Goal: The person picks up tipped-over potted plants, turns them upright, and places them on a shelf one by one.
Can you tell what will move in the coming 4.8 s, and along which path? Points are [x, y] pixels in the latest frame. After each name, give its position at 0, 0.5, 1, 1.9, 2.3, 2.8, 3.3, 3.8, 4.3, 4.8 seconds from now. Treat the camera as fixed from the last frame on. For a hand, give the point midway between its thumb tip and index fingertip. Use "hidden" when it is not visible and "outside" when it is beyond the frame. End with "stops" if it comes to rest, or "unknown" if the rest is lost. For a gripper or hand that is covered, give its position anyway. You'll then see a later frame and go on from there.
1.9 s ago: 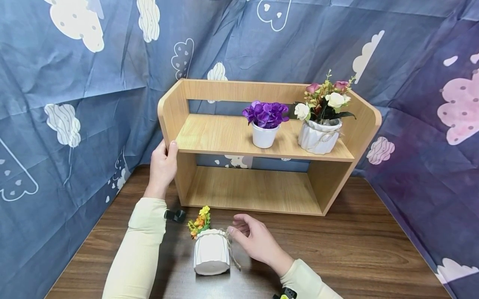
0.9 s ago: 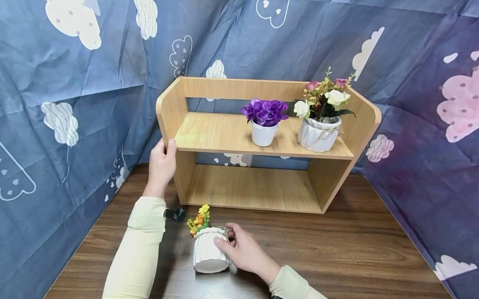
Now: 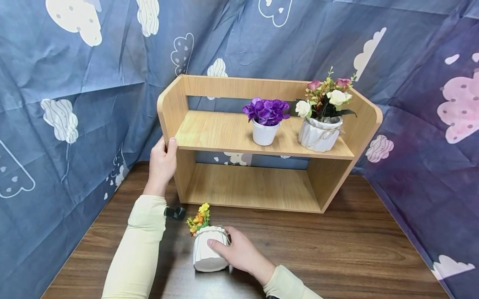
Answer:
white pot with yellow flowers: [210, 247] [210, 247] [212, 247] [219, 238] [222, 238] stops
right hand: [224, 235] [222, 239] [225, 238] [232, 231] [234, 231] [236, 234] [238, 238] [238, 245] [239, 244] [240, 237]

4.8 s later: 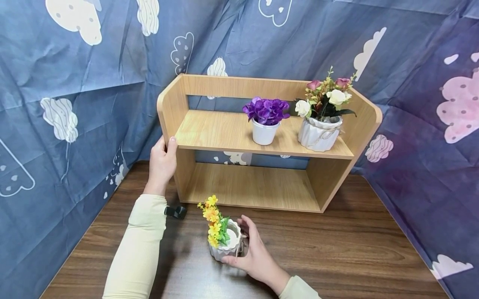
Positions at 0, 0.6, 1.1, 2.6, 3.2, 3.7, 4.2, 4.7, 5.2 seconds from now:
white pot with yellow flowers: [225, 238] [225, 239] [225, 238] [228, 230] [228, 215] [227, 204] [221, 186] [220, 165] [218, 149]
right hand: [240, 237] [235, 236] [234, 237] [236, 228] [238, 212] [236, 200] [231, 181] [230, 160] [230, 142]

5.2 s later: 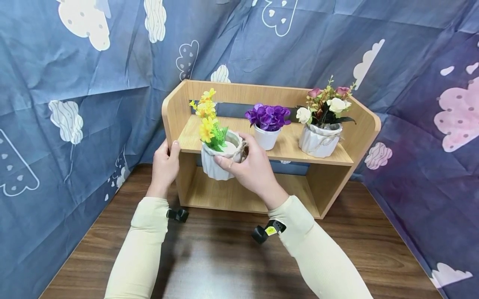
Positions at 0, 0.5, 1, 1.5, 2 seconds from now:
white pot with yellow flowers: [221, 153] [217, 146] [216, 140] [214, 132] [214, 128]
right hand: [232, 146] [228, 138] [225, 131] [227, 124] [227, 120]

